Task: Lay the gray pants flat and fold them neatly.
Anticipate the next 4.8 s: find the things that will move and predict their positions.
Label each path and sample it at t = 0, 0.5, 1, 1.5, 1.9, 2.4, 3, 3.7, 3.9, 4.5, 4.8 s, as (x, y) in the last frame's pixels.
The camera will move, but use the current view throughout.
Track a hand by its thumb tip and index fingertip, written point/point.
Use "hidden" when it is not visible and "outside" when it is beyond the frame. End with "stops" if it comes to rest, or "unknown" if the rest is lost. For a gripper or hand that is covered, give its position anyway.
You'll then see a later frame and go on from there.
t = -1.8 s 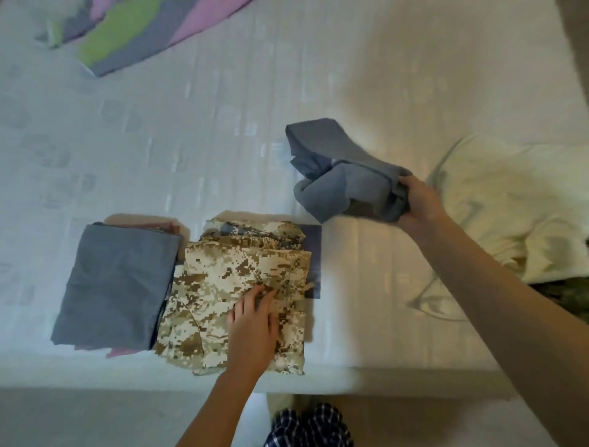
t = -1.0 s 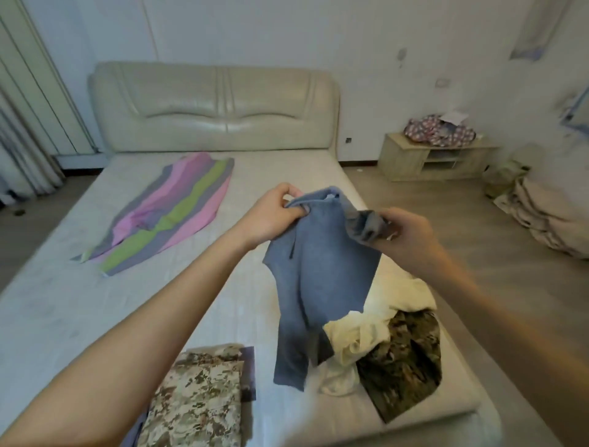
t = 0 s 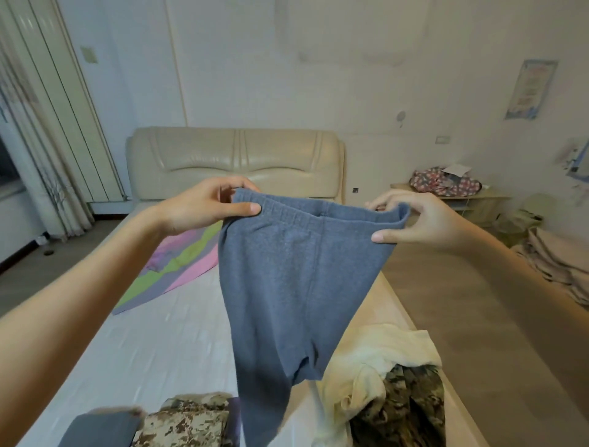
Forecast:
gray pants: (290, 290) (303, 273) (301, 298) (285, 284) (275, 234) (281, 255) (275, 261) (275, 404) (275, 421) (275, 399) (275, 399)
left hand: (258, 208)/(264, 205) (288, 200)/(276, 204) (288, 226)/(284, 209) (276, 197)/(274, 198) (275, 184)/(266, 179) (274, 168)/(280, 169) (269, 194)/(266, 193) outside outside (257, 438)/(249, 433) outside/(264, 444)
right hand: (373, 236)/(379, 223) (321, 208)/(321, 210) (323, 211)/(309, 202) (313, 191)/(309, 183) (315, 177)/(311, 167) (328, 156)/(320, 150) (303, 188)/(302, 178) outside outside (296, 430)/(303, 422) outside/(291, 443)

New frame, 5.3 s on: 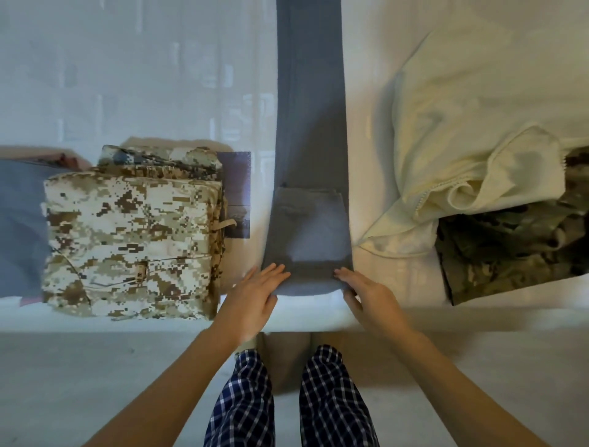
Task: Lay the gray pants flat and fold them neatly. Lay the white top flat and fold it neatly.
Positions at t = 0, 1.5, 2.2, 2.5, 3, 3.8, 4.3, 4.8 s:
gray pants: (310, 180) (306, 191) (310, 263) (310, 223) (307, 213) outside (22, 223) outside
left hand: (273, 287)/(289, 265) (297, 250)/(282, 216) (291, 317)/(298, 303) (269, 196)/(263, 188) (285, 232)/(263, 230) outside outside (36, 280)/(43, 271)
right hand: (344, 290)/(336, 272) (326, 249)/(334, 227) (346, 324)/(340, 306) (335, 198)/(355, 183) (322, 231)/(349, 227) outside (30, 246)/(60, 238) (105, 277)/(100, 273)

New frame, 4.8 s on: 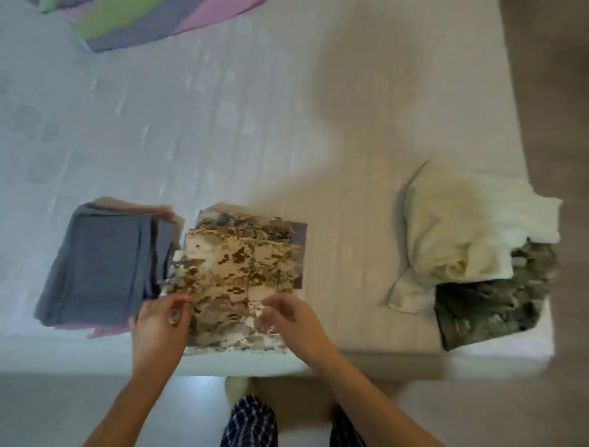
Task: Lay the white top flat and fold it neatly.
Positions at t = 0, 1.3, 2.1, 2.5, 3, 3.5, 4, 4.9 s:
white short-sleeved top: (465, 226) outside hidden hidden outside outside hidden hidden
left hand: (184, 309)/(189, 303) outside unknown
right hand: (264, 310)/(259, 306) outside unknown

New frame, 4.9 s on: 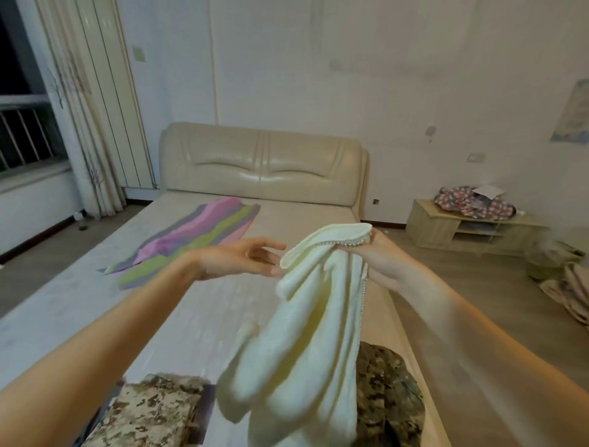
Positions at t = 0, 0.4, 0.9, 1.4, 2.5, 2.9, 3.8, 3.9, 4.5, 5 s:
white short-sleeved top: (308, 341) (342, 314) (336, 341) (301, 329) (323, 270) (301, 251) (285, 216) (282, 274) (265, 372) (259, 390)
left hand: (277, 277)/(286, 252) (319, 304)/(315, 288) (318, 235)/(320, 236) (315, 253)/(318, 234) (283, 170)/(277, 168) (229, 147)/(234, 151) (219, 188)/(222, 185) (213, 263)/(220, 258) outside outside
right hand: (329, 246)/(323, 237) (372, 197)/(350, 199) (415, 309)/(405, 284) (359, 274)/(350, 270) (450, 193)/(440, 199) (398, 183)/(380, 184) (361, 213)/(359, 216) (348, 280)/(344, 280) outside outside

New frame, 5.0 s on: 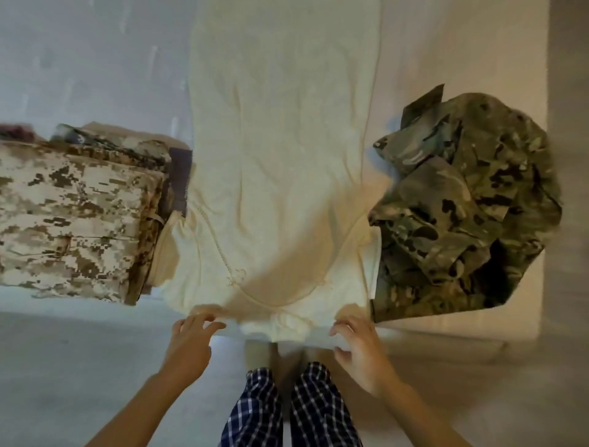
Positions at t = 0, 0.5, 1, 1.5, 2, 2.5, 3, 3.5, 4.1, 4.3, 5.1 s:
white short-sleeved top: (276, 166) (279, 179) (287, 178) (277, 172) (277, 172) (291, 175) (287, 187) (284, 192) (285, 140) (285, 141) (278, 185)
left hand: (206, 342)/(224, 322) (284, 303)/(286, 273) (288, 303)/(286, 279) (240, 300)/(238, 288) (184, 284)/(163, 292) (253, 300)/(257, 279) (234, 292)/(230, 296) (228, 332)/(222, 326) (220, 209)/(206, 203) (232, 238)/(220, 238) (225, 338)/(222, 303)
right hand: (334, 344)/(328, 334) (360, 270)/(374, 267) (389, 274)/(391, 270) (306, 291)/(307, 261) (322, 297)/(305, 267) (319, 297)/(304, 270) (326, 300)/(329, 306) (343, 329)/(351, 325) (350, 209)/(364, 206) (339, 242)/(350, 237) (323, 348)/(323, 321)

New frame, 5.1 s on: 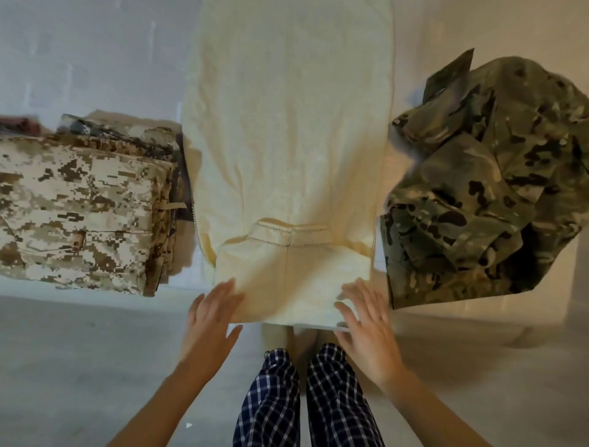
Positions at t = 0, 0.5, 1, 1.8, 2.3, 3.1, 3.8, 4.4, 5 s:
white short-sleeved top: (290, 166) (290, 166) (290, 174) (289, 166) (290, 171) (290, 171) (300, 154) (302, 198) (304, 207)
left hand: (242, 326)/(238, 292) (254, 314)/(248, 278) (221, 222)/(218, 219) (239, 275)/(223, 278) (279, 260)/(278, 226) (247, 102)/(236, 85) outside (206, 141)/(217, 136) (195, 135)/(214, 129)
right hand: (339, 335)/(339, 309) (329, 321)/(332, 285) (362, 233)/(366, 229) (355, 288)/(360, 288) (322, 263)/(315, 227) (293, 89)/(306, 63) (294, 90)/(305, 64) (342, 118)/(348, 119) (404, 109)/(424, 110)

